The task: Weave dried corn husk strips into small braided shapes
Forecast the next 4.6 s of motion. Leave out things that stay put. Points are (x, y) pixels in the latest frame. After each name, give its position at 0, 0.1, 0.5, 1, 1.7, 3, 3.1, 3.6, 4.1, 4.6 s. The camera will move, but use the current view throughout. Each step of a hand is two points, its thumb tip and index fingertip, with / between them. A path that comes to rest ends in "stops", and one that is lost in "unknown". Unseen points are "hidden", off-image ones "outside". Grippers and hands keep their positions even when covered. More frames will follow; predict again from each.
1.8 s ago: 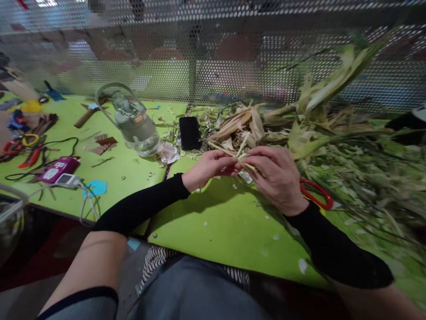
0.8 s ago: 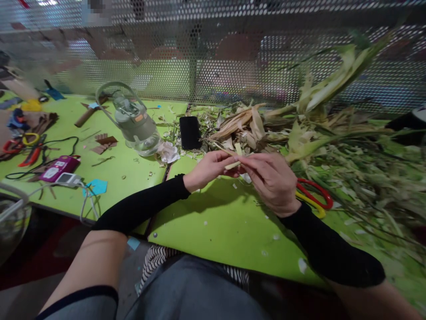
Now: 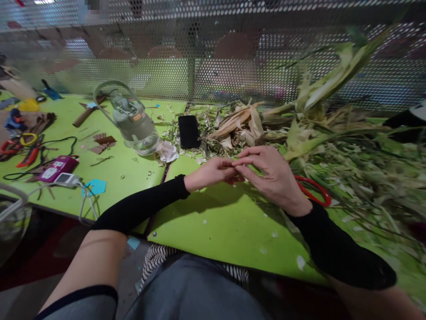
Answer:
small woven corn husk piece: (237, 164) (238, 164) (240, 164) (241, 170) (243, 173) (244, 165) (244, 167) (244, 162) (246, 162) (253, 160)
left hand: (244, 171)/(246, 174) (243, 170)/(246, 173) (243, 170)/(247, 173) (244, 173)/(250, 175) (241, 177)/(246, 173) (245, 169)/(245, 165) (245, 171)/(245, 168) (245, 166)/(245, 163) (246, 168)/(243, 163) (247, 168)/(247, 165)
right hand: (237, 164)/(231, 163) (236, 165)/(229, 162) (239, 161)/(234, 162) (243, 168)/(241, 173) (246, 170)/(245, 176) (250, 167)/(247, 166) (249, 168)/(247, 169) (247, 165)/(247, 162) (244, 152)/(241, 157) (260, 141)/(261, 151)

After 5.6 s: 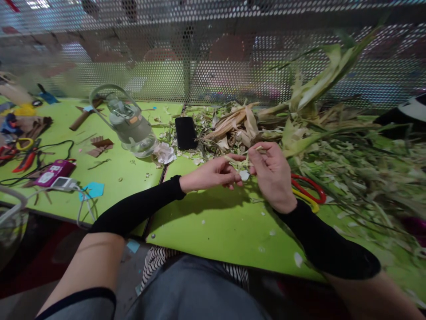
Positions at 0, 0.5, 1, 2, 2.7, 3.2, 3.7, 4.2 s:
small woven corn husk piece: (244, 160) (235, 162) (240, 163) (244, 173) (241, 164) (241, 163) (243, 158) (236, 160)
left hand: (244, 177)/(247, 162) (242, 167)/(235, 166) (244, 180)/(236, 182) (248, 178)/(244, 185) (242, 161)/(242, 166) (242, 164)/(229, 156) (240, 167)/(239, 156) (245, 163)/(237, 159)
right hand: (244, 149)/(250, 152) (238, 155)/(242, 150) (231, 164)/(231, 162) (238, 157)/(237, 160) (244, 147)/(247, 154) (231, 164)/(233, 162) (243, 150)/(239, 156) (235, 156)/(243, 154)

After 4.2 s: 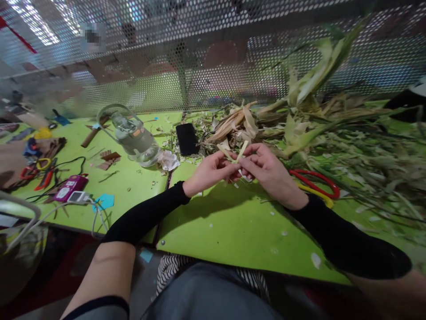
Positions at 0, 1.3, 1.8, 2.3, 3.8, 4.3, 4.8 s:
left hand: (245, 164)/(237, 161) (234, 159)/(231, 164) (245, 169)/(237, 163) (248, 171)/(237, 171) (234, 165)/(235, 163) (234, 163)/(233, 160) (241, 167)/(234, 164)
right hand: (234, 158)/(243, 155) (237, 157)/(241, 163) (235, 156)/(238, 160) (231, 160)/(235, 157) (228, 167)/(248, 178) (234, 161)/(244, 171) (235, 163)/(244, 175)

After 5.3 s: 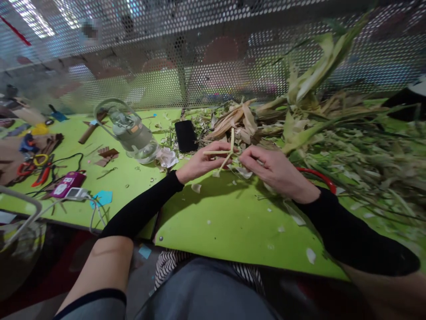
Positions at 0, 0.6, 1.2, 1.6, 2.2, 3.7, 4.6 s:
small woven corn husk piece: (231, 153) (224, 149) (241, 126) (256, 137) (248, 141) (246, 128) (250, 122)
left hand: (234, 160)/(234, 157) (228, 153)/(228, 150) (243, 131)/(247, 128) (262, 143)/(256, 139) (260, 143)/(249, 144) (248, 130)/(240, 126) (251, 126)/(245, 123)
right hand: (237, 158)/(244, 168) (225, 146)/(232, 154) (238, 109)/(245, 114) (255, 119)/(257, 128) (247, 121)/(254, 137) (249, 127)/(253, 128) (248, 132)/(244, 135)

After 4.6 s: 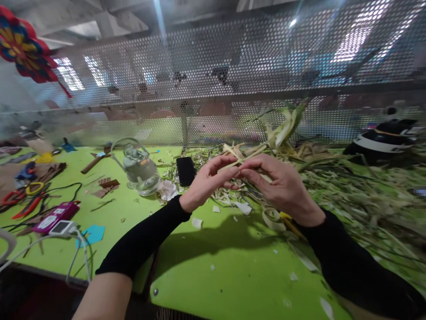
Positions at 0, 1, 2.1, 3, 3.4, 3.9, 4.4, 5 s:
small woven corn husk piece: (240, 162) (237, 170) (240, 169) (234, 173) (226, 164) (229, 166) (227, 165) (233, 168)
left hand: (242, 165)/(236, 162) (239, 169)/(234, 167) (242, 177)/(235, 181) (237, 172)/(233, 172) (224, 164)/(226, 163) (229, 165)/(228, 164) (230, 166)/(227, 163) (235, 168)/(235, 170)
right hand: (240, 169)/(237, 172) (238, 171)/(240, 174) (237, 161)/(243, 172) unknown

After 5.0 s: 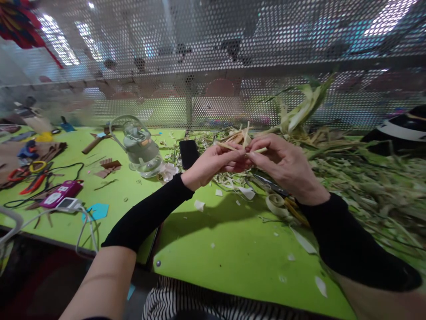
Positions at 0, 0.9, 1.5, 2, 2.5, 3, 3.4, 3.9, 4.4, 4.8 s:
small woven corn husk piece: (244, 150) (236, 149) (240, 153) (242, 146) (245, 151) (245, 152) (237, 152) (237, 158) (235, 164) (250, 166)
left hand: (246, 151)/(246, 153) (238, 148)/(236, 149) (247, 158)/(244, 154) (244, 146)/(241, 150) (249, 150)/(246, 157) (247, 157)/(242, 162) (246, 167)/(244, 169) (248, 171)/(246, 173) (248, 171)/(249, 172) (248, 170)/(250, 169)
right hand: (247, 153)/(251, 155) (241, 157)/(238, 158) (242, 155)/(243, 157) (243, 149)/(245, 150) (244, 153)/(239, 154) (244, 148)/(244, 152) (241, 152)/(235, 150) (240, 156)/(237, 158) (240, 163)/(235, 165) (251, 163)/(255, 168)

